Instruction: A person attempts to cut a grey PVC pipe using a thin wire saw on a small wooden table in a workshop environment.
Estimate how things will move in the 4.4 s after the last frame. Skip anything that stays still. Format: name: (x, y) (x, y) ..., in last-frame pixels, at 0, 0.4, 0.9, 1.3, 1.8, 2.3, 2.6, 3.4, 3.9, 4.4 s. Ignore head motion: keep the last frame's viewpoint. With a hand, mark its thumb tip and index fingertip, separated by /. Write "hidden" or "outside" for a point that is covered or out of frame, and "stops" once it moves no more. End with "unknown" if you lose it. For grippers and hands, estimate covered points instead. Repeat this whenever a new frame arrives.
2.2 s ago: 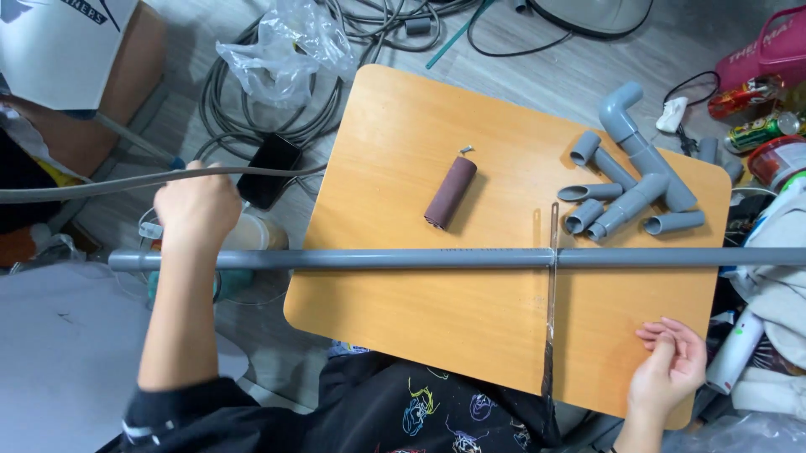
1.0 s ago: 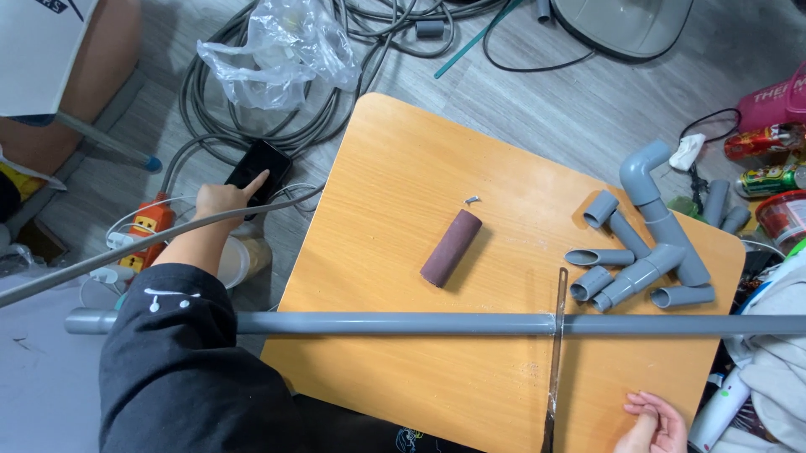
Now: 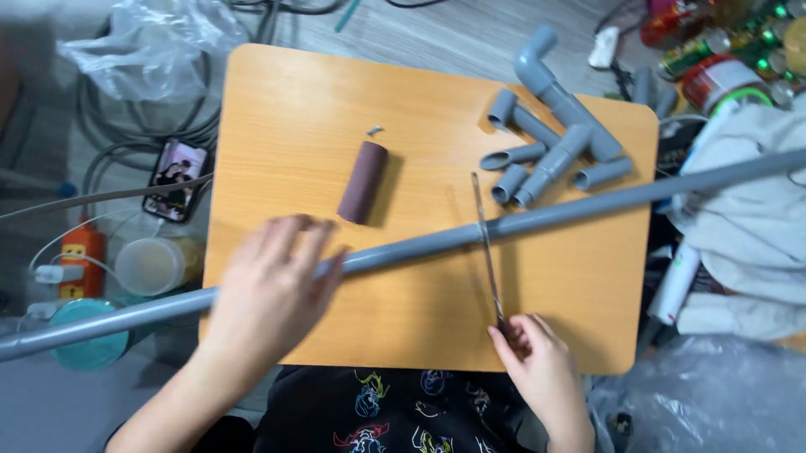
long grey PVC pipe: (466, 235) (466, 235) (451, 236) (450, 235) (449, 231) (452, 233) (449, 229) (447, 234) (449, 238) (453, 239)
thin saw blade with black handle: (489, 258) (489, 254) (475, 256) (472, 259) (467, 229) (466, 222) (474, 259) (469, 256) (462, 230) (469, 231)
left hand: (340, 251)/(326, 238) (474, 253)/(473, 233) (465, 254)/(461, 233) (460, 251)/(461, 234) (459, 252)/(458, 235) (459, 254)/(457, 237) (458, 250)/(454, 234) (467, 257)/(458, 239) (467, 262)/(458, 241) (463, 264)/(458, 245)
right hand: (492, 336)/(504, 339) (508, 337)/(508, 336) (496, 331)/(503, 342) (490, 338)/(495, 339) (486, 308)/(486, 314) (484, 295)/(485, 303) (490, 337)/(492, 343) (485, 331)/(488, 350) (478, 306)/(484, 318) (486, 306)/(488, 309)

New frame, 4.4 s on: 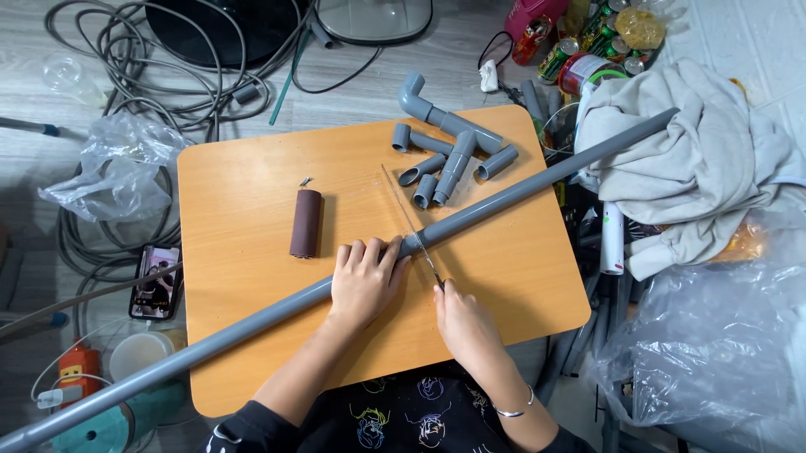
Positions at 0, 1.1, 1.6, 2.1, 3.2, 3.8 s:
thin saw blade with black handle: (416, 233) (415, 231) (416, 231) (429, 260) (415, 233) (468, 196)
right hand: (436, 289)/(444, 295) (436, 292)/(442, 292) (436, 296)/(444, 299) (450, 330)/(460, 336) (438, 298)/(444, 302) (488, 290)/(487, 301)

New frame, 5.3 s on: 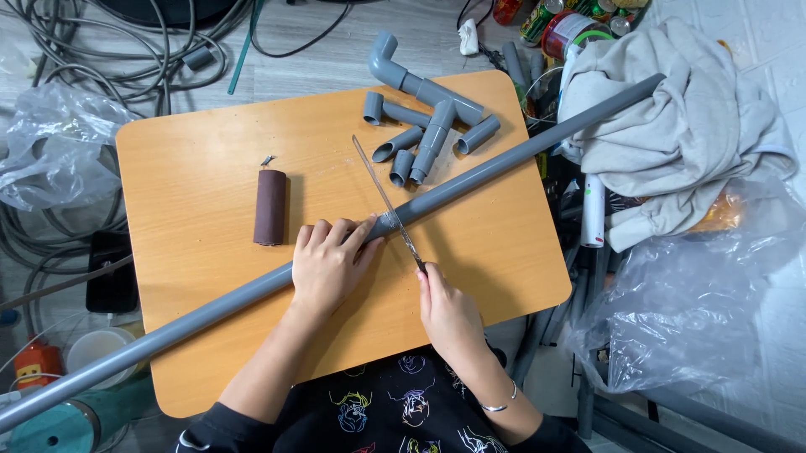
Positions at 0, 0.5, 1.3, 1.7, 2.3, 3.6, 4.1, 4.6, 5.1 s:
thin saw blade with black handle: (390, 210) (391, 216) (391, 219) (392, 220) (382, 207) (376, 197) (388, 215) (379, 199) (391, 226)
right hand: (420, 280)/(420, 275) (417, 287)/(418, 281) (419, 292)/(419, 287) (420, 294)/(421, 289) (412, 272)/(417, 270) (399, 259)/(404, 276) (414, 278)/(417, 287) (408, 259)/(416, 258) (418, 287)/(427, 291)

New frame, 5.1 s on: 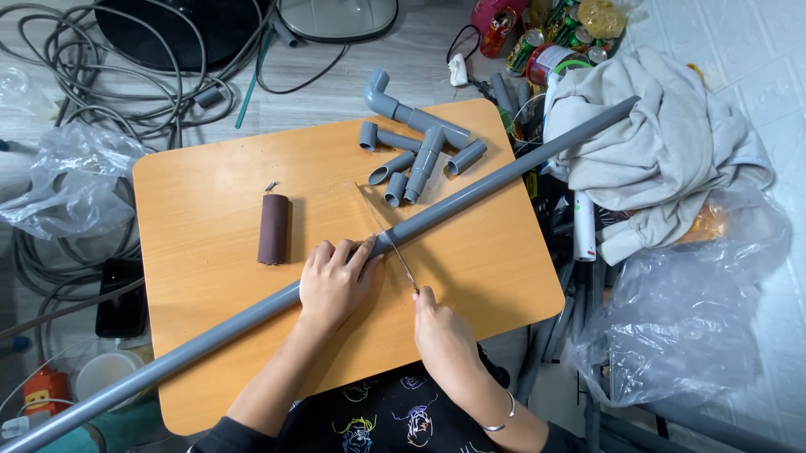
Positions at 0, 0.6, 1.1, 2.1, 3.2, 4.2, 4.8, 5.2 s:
long grey PVC pipe: (380, 243) (377, 241) (375, 235) (375, 238) (377, 247) (373, 247) (393, 253) (394, 259)
thin saw blade with black handle: (389, 243) (392, 248) (367, 206) (370, 209) (373, 213) (371, 215) (414, 269) (403, 244)
left hand: (379, 250)/(370, 234) (372, 249)/(367, 235) (370, 243)/(364, 230) (373, 246)/(366, 231) (375, 253)/(367, 239) (374, 256)/(359, 243) (389, 265)/(380, 247) (377, 263)/(379, 253)
right hand: (416, 300)/(425, 304) (418, 303)/(424, 307) (397, 262)/(404, 273) (398, 263)/(405, 279) (399, 271)/(408, 280) (393, 278)/(405, 278) (417, 294)/(413, 298) (412, 303)/(414, 312)

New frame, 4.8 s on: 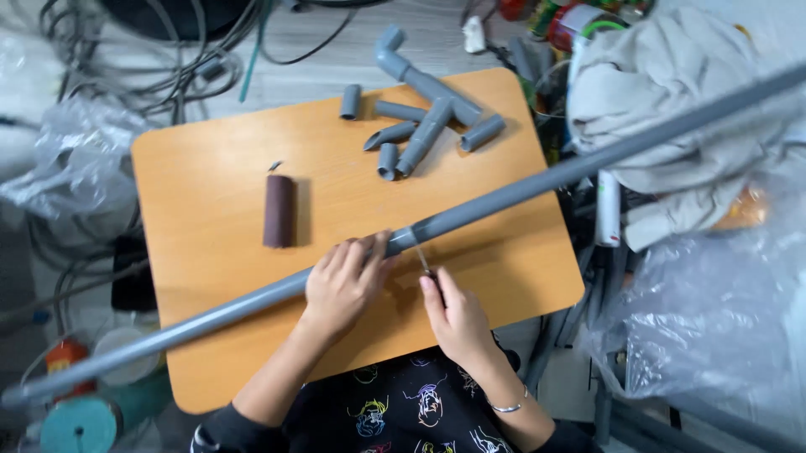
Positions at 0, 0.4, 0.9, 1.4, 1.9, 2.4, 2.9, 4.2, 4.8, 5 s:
long grey PVC pipe: (398, 242) (399, 247) (401, 248) (394, 252) (396, 254) (392, 255) (401, 250) (396, 258) (395, 238) (380, 230)
thin saw blade with black handle: (422, 257) (410, 230) (410, 222) (479, 165) (477, 150) (403, 247) (423, 250) (391, 218) (397, 207) (376, 199)
left hand: (393, 255)/(384, 235) (381, 252)/(383, 242) (386, 251)/(390, 233) (382, 264)/(378, 242) (382, 269)/(380, 246) (388, 262)/(376, 249) (395, 258)/(384, 243) (395, 267)/(383, 248) (393, 250)/(384, 230) (375, 244)/(367, 226)
right hand: (425, 284)/(421, 286) (420, 292)/(422, 300) (425, 301)/(418, 295) (491, 241)/(492, 230) (490, 225)/(486, 207) (435, 324)/(425, 321) (445, 321)/(433, 318) (425, 295)/(426, 299) (429, 276)/(431, 268) (408, 267)/(414, 259)

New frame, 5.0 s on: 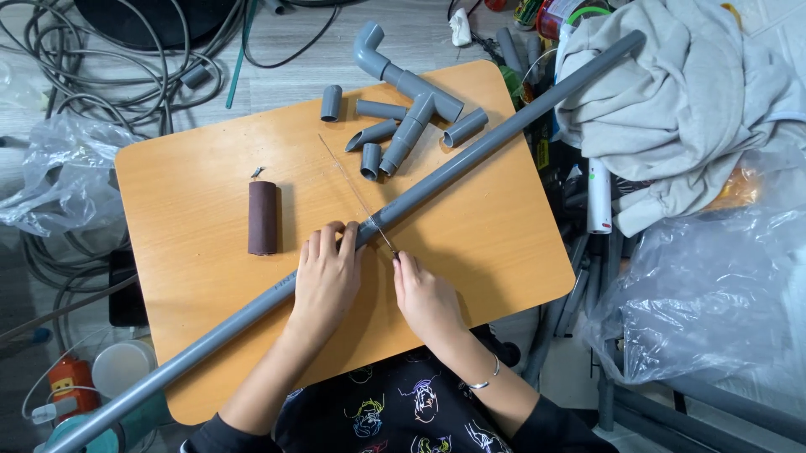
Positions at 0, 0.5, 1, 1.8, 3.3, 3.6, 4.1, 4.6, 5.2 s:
long grey PVC pipe: (365, 232) (361, 226) (364, 227) (349, 220) (354, 235) (357, 236) (362, 241) stops
thin saw blade with black handle: (360, 200) (354, 195) (376, 223) (366, 226) (378, 245) (382, 249) (365, 225) stops
left hand: (361, 245)/(352, 227) (361, 236)/(348, 223) (364, 234)/(350, 219) (355, 226)/(337, 218) (361, 241)/(343, 232) (364, 242)/(346, 231) (367, 247)/(348, 235) stops
right hand: (394, 267)/(400, 259) (386, 261)/(397, 260) (404, 292)/(415, 286) (399, 281)/(414, 293) (415, 305)/(427, 313) (416, 315)/(429, 324) (399, 283)/(407, 280) (406, 297)/(414, 290) (402, 290)/(409, 284)

